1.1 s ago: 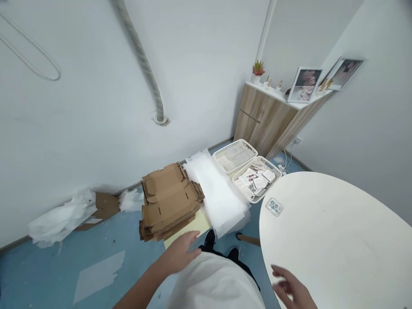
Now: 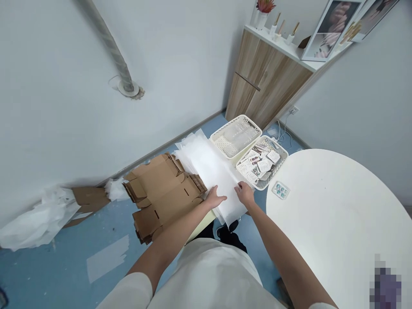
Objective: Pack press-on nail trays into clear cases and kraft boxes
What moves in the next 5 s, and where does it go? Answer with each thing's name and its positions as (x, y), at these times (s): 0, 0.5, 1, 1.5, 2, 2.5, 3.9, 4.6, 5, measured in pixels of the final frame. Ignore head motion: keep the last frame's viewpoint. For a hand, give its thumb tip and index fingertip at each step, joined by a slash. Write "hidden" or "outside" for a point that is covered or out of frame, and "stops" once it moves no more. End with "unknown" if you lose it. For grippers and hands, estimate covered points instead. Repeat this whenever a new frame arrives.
clear case of teal press-on nails: (280, 190) (280, 190) (280, 190) (280, 190) (280, 190) (280, 190) (280, 190) (285, 190) (301, 205)
white foam wrapping sheet: (212, 174) (213, 176) (235, 170) (298, 213) (311, 228) (305, 227) (288, 224) stops
left hand: (226, 198)/(217, 186) (225, 197)/(220, 187) (230, 186)/(220, 179) (287, 218)/(284, 204) (309, 234)/(305, 218) (304, 232)/(304, 219) (292, 236)/(295, 222) (274, 198)/(269, 182) (284, 208)/(283, 194)
right hand: (237, 188)/(237, 188) (238, 184)/(235, 183) (277, 196)/(275, 190) (350, 268)/(342, 256) (349, 294)/(340, 283) (333, 284)/(329, 271) (325, 271)/(327, 259) (286, 204)/(286, 193) (295, 222)/(296, 207)

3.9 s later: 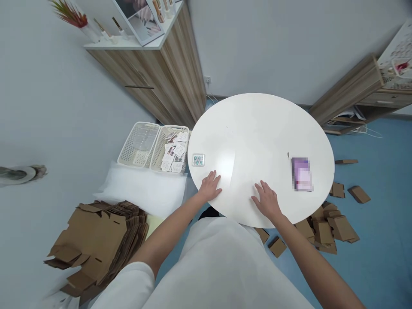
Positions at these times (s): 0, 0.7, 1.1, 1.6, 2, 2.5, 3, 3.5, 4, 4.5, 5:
clear case of teal press-on nails: (198, 160) (197, 160) (208, 164) (255, 188) (256, 190) (252, 197) (252, 197) (252, 197) (249, 199) (249, 206) hidden
white foam wrapping sheet: (239, 176) (239, 176) (239, 176) (239, 176) (239, 176) (248, 171) (251, 175) (250, 173) (249, 176) (248, 181) (250, 179)
left hand: (221, 189)/(221, 177) (201, 170)/(192, 160) (207, 174)/(203, 162) (243, 196)/(244, 183) (243, 199)/(245, 186) (240, 206)/(241, 199) (237, 203)/(238, 205) (236, 194)/(236, 195) (239, 203)/(245, 197) (242, 208)/(243, 200) (246, 195)/(244, 192)
right hand: (255, 196)/(256, 185) (201, 170)/(203, 160) (214, 178)/(214, 165) (260, 200)/(256, 187) (259, 202)/(256, 190) (254, 202)/(252, 204) (254, 216)/(255, 211) (261, 201)/(259, 201) (253, 206)/(253, 201) (250, 210)/(252, 205) (253, 196)/(254, 196)

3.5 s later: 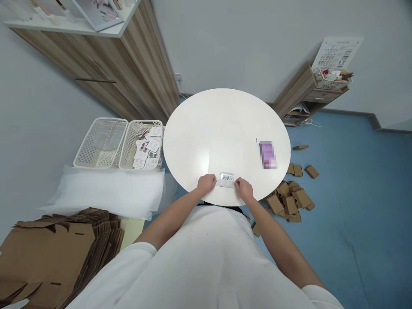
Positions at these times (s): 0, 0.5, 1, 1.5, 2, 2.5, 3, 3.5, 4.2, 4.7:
white foam wrapping sheet: (227, 163) (226, 165) (226, 170) (227, 169) (224, 170) (225, 173) (223, 173) (220, 178) (221, 173) (223, 173)
left hand: (215, 181)/(215, 182) (219, 188)/(223, 182) (221, 192)/(222, 185) (223, 179)/(222, 177) (218, 172)/(219, 169) (215, 172)/(215, 170) (218, 183)/(222, 173) (217, 191)/(219, 184) (210, 170)/(208, 168) (221, 186)/(225, 176)
right hand: (237, 183)/(236, 184) (231, 189)/(230, 184) (229, 192)/(229, 188) (230, 179)/(231, 179) (232, 172)/(230, 169) (237, 172)/(236, 170) (227, 184)/(225, 176) (225, 192)/(225, 186) (234, 174)/(233, 171) (234, 179)/(244, 173)

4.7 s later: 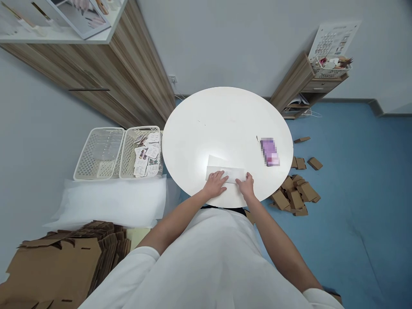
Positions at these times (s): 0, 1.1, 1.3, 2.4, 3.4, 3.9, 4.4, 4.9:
white foam wrapping sheet: (226, 173) (221, 171) (221, 171) (214, 177) (220, 174) (220, 175) (221, 180) (222, 173)
left hand: (225, 187)/(228, 177) (224, 190)/(229, 178) (222, 189)/(222, 175) (209, 180)/(201, 175) (218, 185)/(221, 179) (218, 186)/(221, 176) (218, 190)/(221, 180) (216, 174)/(214, 170)
right hand: (238, 179)/(248, 173) (232, 176)/(231, 170) (230, 179)/(229, 172) (224, 185)/(223, 178) (225, 183)/(224, 177) (222, 189)/(219, 175) (224, 191)/(221, 181) (223, 171)/(224, 168)

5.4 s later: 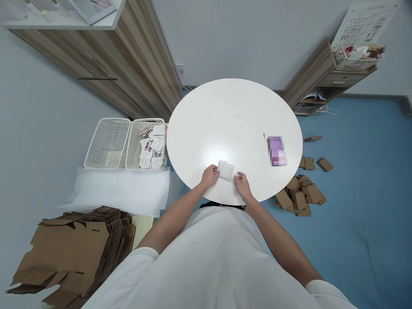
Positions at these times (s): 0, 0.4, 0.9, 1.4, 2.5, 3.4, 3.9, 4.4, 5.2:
white foam wrapping sheet: (225, 171) (224, 169) (224, 170) (210, 161) (179, 143) stops
flat kraft box blank: hidden hidden hidden hidden hidden (69, 262) (69, 262) (60, 266) (33, 278)
left hand: (218, 172)/(217, 170) (216, 170)/(213, 166) (216, 174)/(215, 164) (203, 167)/(206, 158) (177, 156)/(174, 147) (174, 195)/(172, 186) (112, 234)/(103, 227) (109, 253)/(100, 249) (85, 265)/(95, 257)
right hand: (237, 176)/(237, 172) (241, 176)/(235, 175) (237, 171)/(232, 168) (217, 162)/(217, 158) (187, 149)/(194, 141) (194, 182)/(193, 178) (144, 207)/(143, 201) (103, 225)/(96, 218) (69, 231)/(78, 224)

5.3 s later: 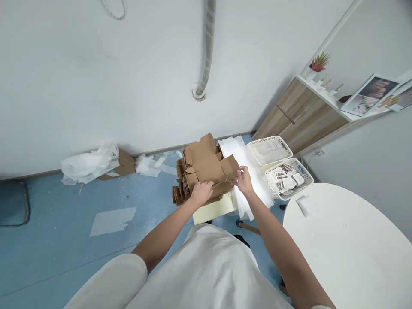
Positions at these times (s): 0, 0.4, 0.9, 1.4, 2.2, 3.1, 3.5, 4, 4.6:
flat kraft box blank: (210, 167) (210, 172) (217, 173) (224, 171) (312, 214) (359, 296) (359, 295) (353, 288) (354, 289)
left hand: (211, 189)/(213, 187) (212, 197)/(216, 196) (198, 197)/(189, 188) (209, 190)/(203, 180) (270, 200)/(273, 194) (319, 258)/(318, 246) (312, 296)/(325, 286) (315, 286)/(336, 271) (316, 282)/(337, 271)
right hand: (238, 171)/(238, 170) (231, 177)/(231, 168) (242, 177)/(242, 169) (244, 180)/(243, 170) (336, 254)/(332, 240) outside outside/(370, 308) (364, 305)/(359, 293) outside/(361, 297)

